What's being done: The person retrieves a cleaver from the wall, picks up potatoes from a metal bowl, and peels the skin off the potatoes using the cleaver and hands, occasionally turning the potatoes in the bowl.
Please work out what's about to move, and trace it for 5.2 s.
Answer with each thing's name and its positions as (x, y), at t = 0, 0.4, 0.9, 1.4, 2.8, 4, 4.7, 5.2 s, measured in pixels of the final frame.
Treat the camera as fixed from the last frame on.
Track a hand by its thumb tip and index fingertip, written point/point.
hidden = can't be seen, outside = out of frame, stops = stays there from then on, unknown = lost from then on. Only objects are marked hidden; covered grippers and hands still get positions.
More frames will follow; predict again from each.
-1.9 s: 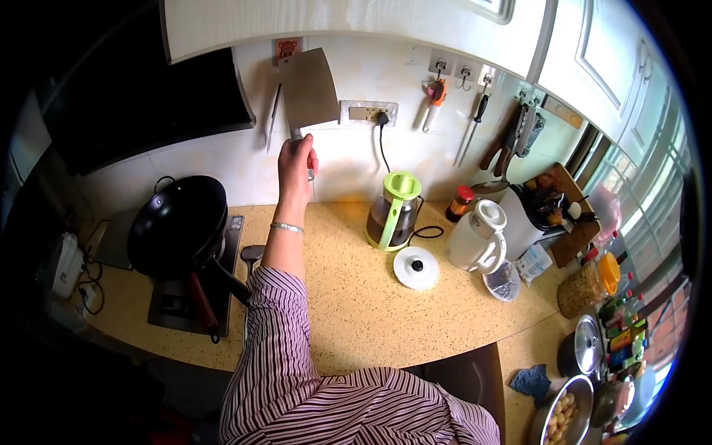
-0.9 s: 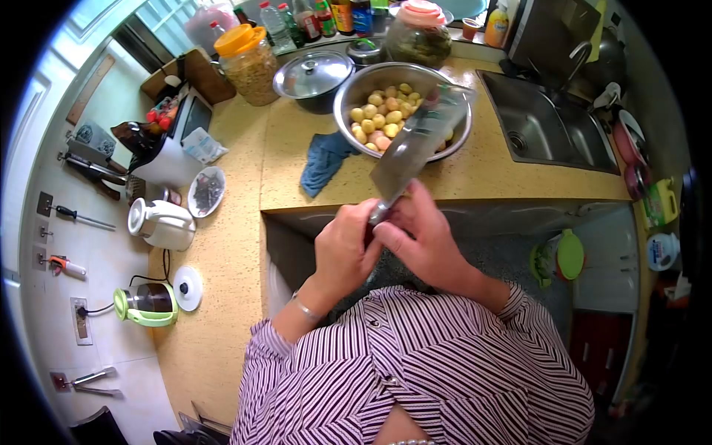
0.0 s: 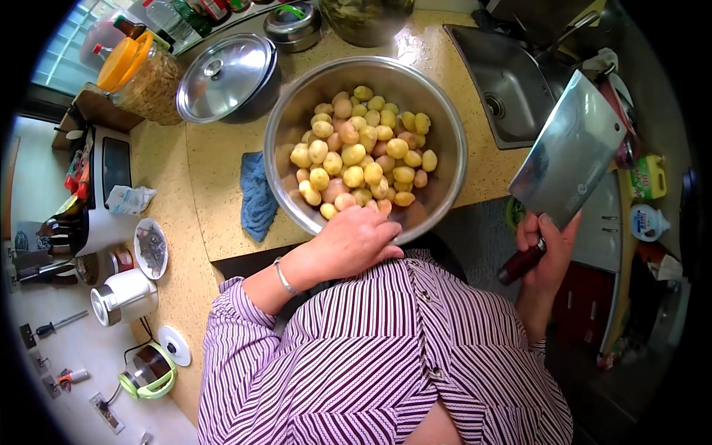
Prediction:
steel cleaver with dark red handle: (565, 161) (556, 123) (550, 137) (523, 126) (407, 144) (514, 138) (519, 146) (479, 154)
small yellow potato: hidden hidden hidden (364, 149) (380, 163) hidden hidden hidden
left hand: (392, 251)/(393, 231) (392, 159)/(406, 137) (382, 195)/(395, 174) (363, 141)/(378, 137) (366, 138)/(392, 136) (386, 151)/(386, 140) (424, 195)/(430, 181) (387, 121)/(411, 129)
right hand: (544, 212)/(560, 180) (547, 175)/(556, 145) (543, 193)/(552, 161) (524, 193)/(523, 171) (447, 209)/(435, 180) (522, 198)/(516, 172) (525, 205)/(521, 181) (499, 219)/(497, 184)

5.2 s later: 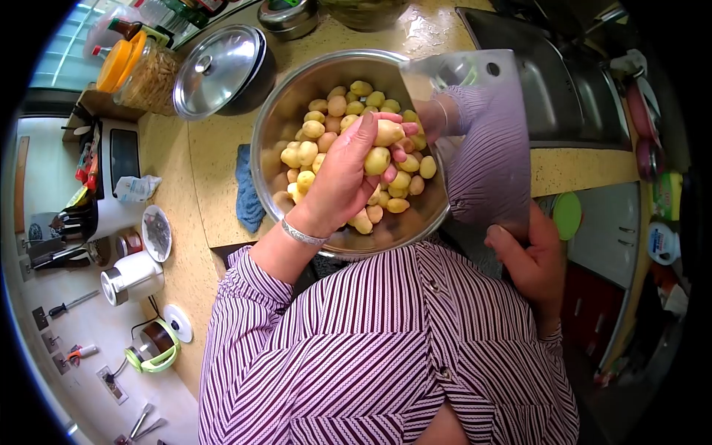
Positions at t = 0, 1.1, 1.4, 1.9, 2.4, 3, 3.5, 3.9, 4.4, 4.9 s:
steel cleaver with dark red handle: (481, 150) (436, 153) (428, 164) (428, 169) (548, 140) (558, 157) (551, 158) (546, 157) (549, 166) (524, 161)
oblong pale yellow potato: (385, 132) (398, 153) (387, 177) (390, 186) hidden hidden hidden hidden hidden hidden
small yellow potato: (377, 160) (382, 181) (366, 199) (365, 204) (373, 121) hidden hidden hidden hidden hidden
small yellow potato: hidden hidden hidden hidden hidden hidden (421, 186) (421, 186) (421, 186) (413, 169)
left hand: (369, 111)/(402, 119) (387, 136)/(406, 121) (385, 162)/(399, 150) (389, 178)/(404, 163) (389, 128)/(393, 113) (416, 123)/(415, 110) (414, 226)/(426, 209) (389, 177)/(403, 169) (399, 195)/(401, 186) (413, 165)/(433, 158)
right hand: (499, 231)/(501, 188) (465, 225)/(459, 189) (463, 233)/(450, 198) (465, 243)/(453, 197) (541, 215)/(541, 185) (553, 222)/(555, 197) (547, 224)/(547, 200) (543, 222)/(545, 195) (542, 230)/(545, 203) (526, 236)/(526, 205)

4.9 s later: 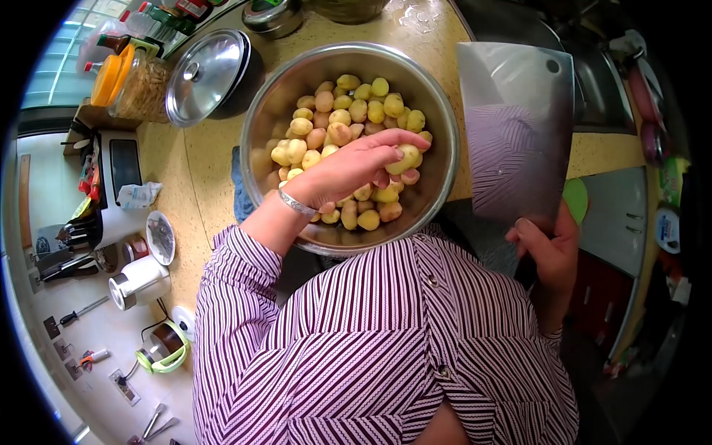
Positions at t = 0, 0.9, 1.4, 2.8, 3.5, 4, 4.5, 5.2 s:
steel cleaver with dark red handle: (520, 142) (443, 143) (447, 112) (497, 125) (506, 126) (506, 128) (514, 132) (503, 132)
small yellow potato: (403, 158) (384, 139) (378, 107) hidden hidden hidden hidden hidden
left hand: (402, 154)/(423, 145) (351, 115)/(407, 112) (389, 114)/(399, 91) (383, 187)/(391, 149) (393, 223)/(408, 193) (350, 150)/(350, 142) (383, 178)/(382, 161) (391, 128)/(402, 141)
right hand: (525, 223)/(524, 190) (468, 226)/(468, 190) (475, 181)/(463, 147) (509, 205)/(504, 168) (518, 208)/(516, 171) (518, 208)/(516, 171) (523, 208)/(521, 175) (515, 215)/(513, 179)

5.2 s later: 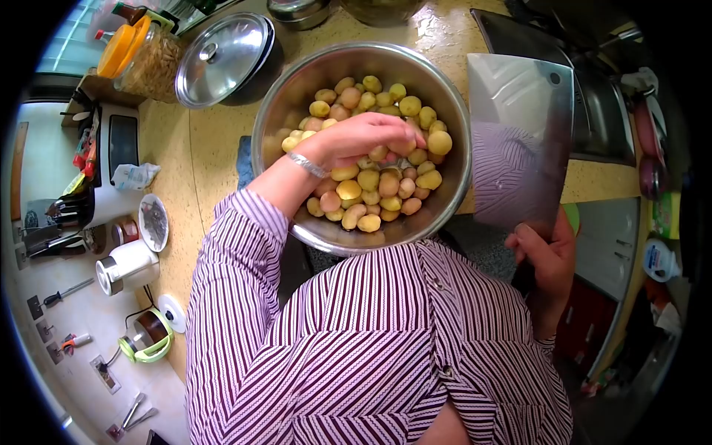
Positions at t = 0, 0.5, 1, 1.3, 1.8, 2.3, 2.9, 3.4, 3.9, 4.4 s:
steel cleaver with dark red handle: (520, 150) (470, 133) (459, 126) (485, 129) (462, 141) (441, 158) (447, 160) (437, 157) (444, 150) (466, 163)
small pinkish potato: (402, 145) (402, 113) (415, 121) hidden hidden hidden hidden hidden hidden hidden
small tan-yellow potato: (378, 151) (393, 147) (393, 147) (393, 147) (393, 148) (392, 155) (391, 152) (385, 152) (389, 147) (395, 190)
left hand: (414, 133)/(420, 147) (379, 83)/(421, 99) (413, 99)/(428, 106) (431, 122)/(419, 98) (362, 87)/(416, 108) (365, 88)/(429, 107) (339, 71)/(433, 98) (321, 71)/(424, 76) (371, 90)/(418, 92) (416, 170)/(432, 131)
right hand: (524, 227)/(523, 194) (491, 225)/(490, 189) (482, 211)/(478, 176) (497, 199)/(489, 172) (486, 226)/(480, 189) (480, 236)/(473, 199) (487, 238)/(480, 199) (484, 234)/(475, 199) (480, 227)/(470, 198) (494, 222)/(482, 198)

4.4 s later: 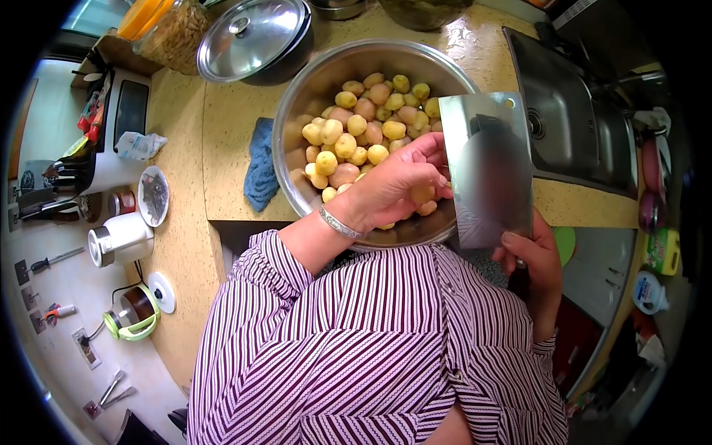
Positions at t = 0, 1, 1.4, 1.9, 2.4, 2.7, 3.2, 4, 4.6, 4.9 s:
steel cleaver with dark red handle: (489, 176) (523, 167) (521, 169) (529, 173) (534, 176) (534, 176) (517, 163) (538, 176) (506, 163) (505, 161)
small yellow potato: hidden hidden hidden hidden hidden (440, 154) (439, 126) (458, 139) (451, 126) (452, 126)
left hand: (447, 175)/(463, 140) (410, 150)/(406, 133) (418, 154)/(412, 147) (435, 150)/(437, 124) (445, 158)/(447, 132) (457, 164)/(454, 154) (433, 96)/(459, 120) (460, 147)/(465, 142) (428, 91)/(467, 110) (435, 91)/(473, 108)
right hand: (510, 236)/(500, 211) (530, 231)/(524, 207) (529, 232)/(522, 206) (534, 237)/(529, 206) (536, 242)/(532, 210) (534, 244)/(532, 215) (516, 242)/(523, 201) (532, 248)/(536, 214) (511, 240)/(515, 211) (509, 239)/(515, 208)

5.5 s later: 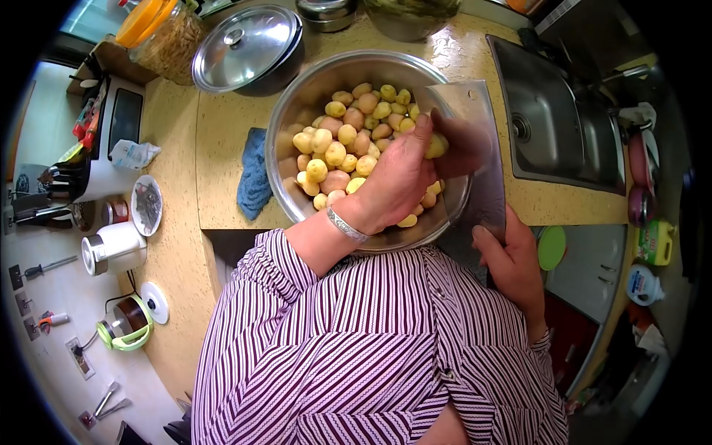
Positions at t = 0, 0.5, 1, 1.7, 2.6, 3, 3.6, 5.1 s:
steel cleaver with dark red handle: (467, 172) (472, 173) (463, 198) (531, 182) (519, 177) (522, 180) (523, 186) (478, 157)
small yellow potato: (434, 146) (423, 176) (413, 205) hidden hidden hidden hidden hidden
left hand: (425, 116)/(458, 127) (442, 167)/(458, 143) (427, 199)/(447, 162) (387, 144)/(381, 131) (417, 162)/(431, 155) (432, 165)/(435, 162) (365, 117)/(368, 102) (383, 81)/(431, 93)
right hand: (480, 232)/(478, 207) (488, 235)/(482, 212) (482, 254)/(474, 228) (530, 239)/(527, 219) (520, 239)/(517, 216) (522, 241)/(520, 217) (521, 250)/(519, 225) (490, 239)/(494, 211)

